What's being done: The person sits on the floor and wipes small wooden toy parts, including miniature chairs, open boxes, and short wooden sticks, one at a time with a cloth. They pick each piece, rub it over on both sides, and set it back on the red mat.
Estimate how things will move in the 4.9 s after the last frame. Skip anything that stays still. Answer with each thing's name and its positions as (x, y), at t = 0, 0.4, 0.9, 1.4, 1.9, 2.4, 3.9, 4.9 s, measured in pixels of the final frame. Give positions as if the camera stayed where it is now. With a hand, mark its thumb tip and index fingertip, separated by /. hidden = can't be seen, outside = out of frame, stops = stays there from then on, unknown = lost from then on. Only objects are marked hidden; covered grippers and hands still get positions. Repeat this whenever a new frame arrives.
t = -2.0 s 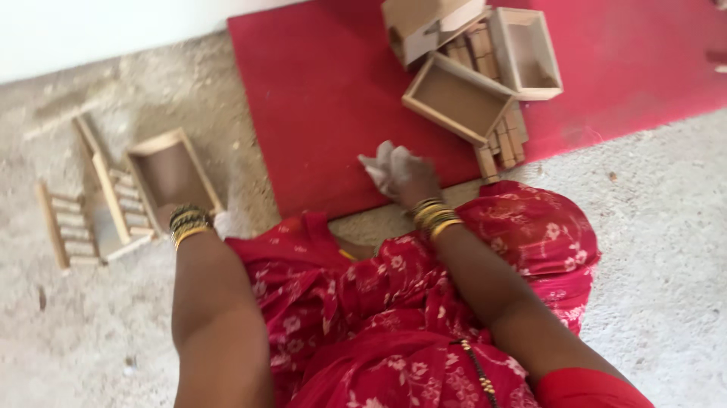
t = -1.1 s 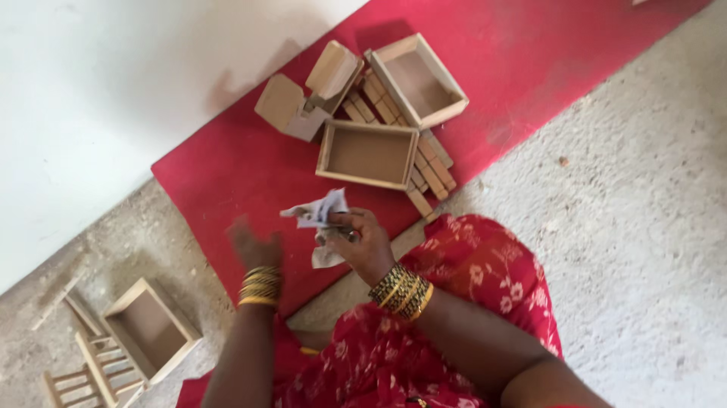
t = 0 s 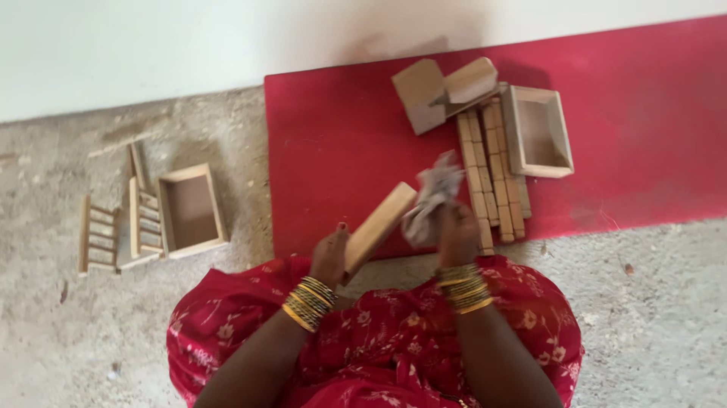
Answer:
shallow open wooden box: (378, 227) (373, 241) (374, 239) (381, 241) (395, 226) (377, 197) (407, 233) (392, 221)
light grey cloth: (433, 198) (413, 187) (414, 191) (405, 186) (460, 182) (418, 242) (468, 197) (475, 195)
left hand: (341, 226)/(355, 243) (360, 231)/(379, 245) (372, 225)/(375, 256) (383, 224)/(375, 251) (363, 217)/(366, 237) (341, 208)/(365, 207) (385, 228)/(393, 254) (363, 211)/(357, 188)
right hand: (445, 199)/(441, 199) (419, 198)/(420, 199) (420, 201)/(421, 199) (409, 194)/(414, 194) (477, 181)/(464, 175) (422, 219)/(403, 219) (485, 177)/(472, 170) (496, 186)/(482, 181)

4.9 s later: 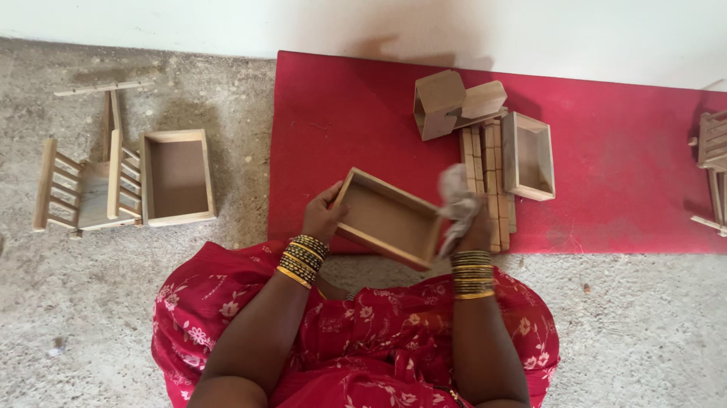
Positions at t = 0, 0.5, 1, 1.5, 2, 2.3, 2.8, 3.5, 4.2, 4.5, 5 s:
shallow open wooden box: (389, 219) (388, 217) (391, 214) (384, 212) (339, 172) (224, 145) (171, 166) (171, 172) stops
light grey cloth: (457, 206) (396, 194) (396, 200) (421, 218) (460, 196) (443, 207) (434, 215) (380, 215) (371, 224) (362, 212) (383, 184)
left hand: (350, 206)/(346, 183) (370, 214)/(364, 188) (377, 212)/(370, 186) (391, 201)/(382, 180) (337, 151)/(308, 146) (258, 159)/(237, 158) (225, 184)/(208, 196) (374, 230)/(380, 221) (358, 212)/(360, 206) (323, 189)/(329, 191) (297, 165)/(301, 155)
right hand: (478, 201)/(464, 194) (376, 224)/(375, 208) (376, 232)/(379, 213) (403, 229)/(408, 215) (446, 198)/(463, 189) (437, 202)/(449, 196) (426, 209)/(442, 195) (385, 227)/(384, 222) (399, 218)/(393, 209) (434, 209)/(432, 201) (476, 190)/(475, 179)

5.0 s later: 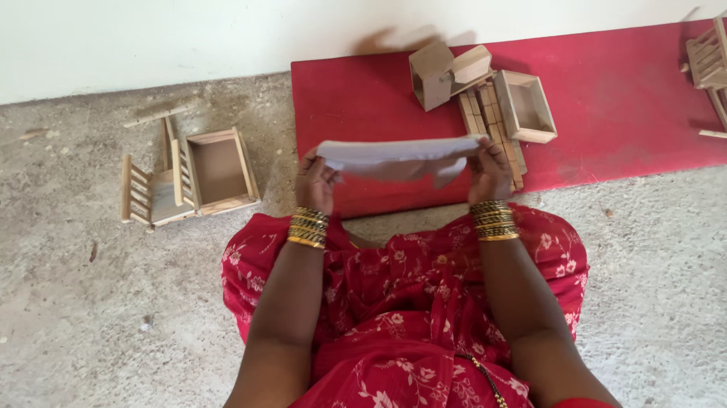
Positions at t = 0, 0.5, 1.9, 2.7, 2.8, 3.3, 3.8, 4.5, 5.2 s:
light grey cloth: (398, 159) (395, 188) (394, 194) (421, 202) (419, 200) (422, 182) (411, 186) (411, 218) (422, 193)
left hand: (320, 155)/(322, 147) (331, 193)/(332, 185) (390, 176)/(400, 172) (381, 174)/(373, 161) (375, 171)/(368, 156) (361, 164)/(362, 159) (348, 158)/(347, 155) (403, 189)/(412, 172) (381, 173)/(397, 174)
right hand: (483, 147)/(480, 138) (442, 215)/(437, 212) (448, 193)/(444, 196) (480, 176)/(484, 173) (482, 176)/(487, 171) (464, 186)/(478, 156) (461, 186)/(469, 160) (407, 191)/(407, 184) (472, 204)/(459, 196)

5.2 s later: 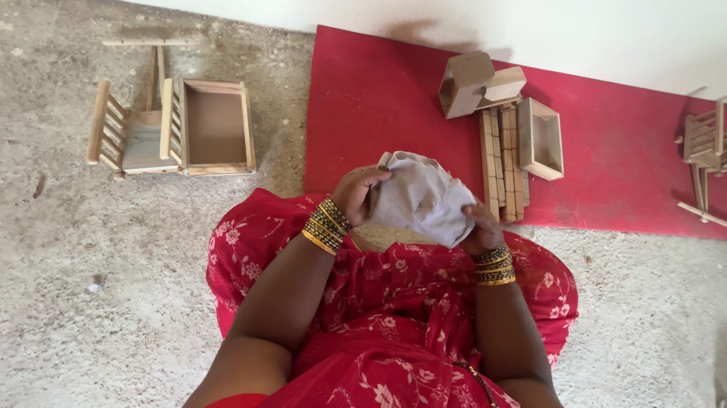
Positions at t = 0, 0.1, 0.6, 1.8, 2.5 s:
light grey cloth: (420, 199) (416, 197) (409, 199) (425, 203) (483, 172)
left hand: (386, 170)/(401, 174) (382, 168)/(396, 173) (401, 192)/(414, 193) (418, 214)/(419, 220) (399, 210)/(402, 207)
right hand: (465, 221)/(453, 209) (449, 212)/(447, 197) (430, 196)/(424, 194) (424, 209)/(423, 194) (487, 144)/(487, 148)

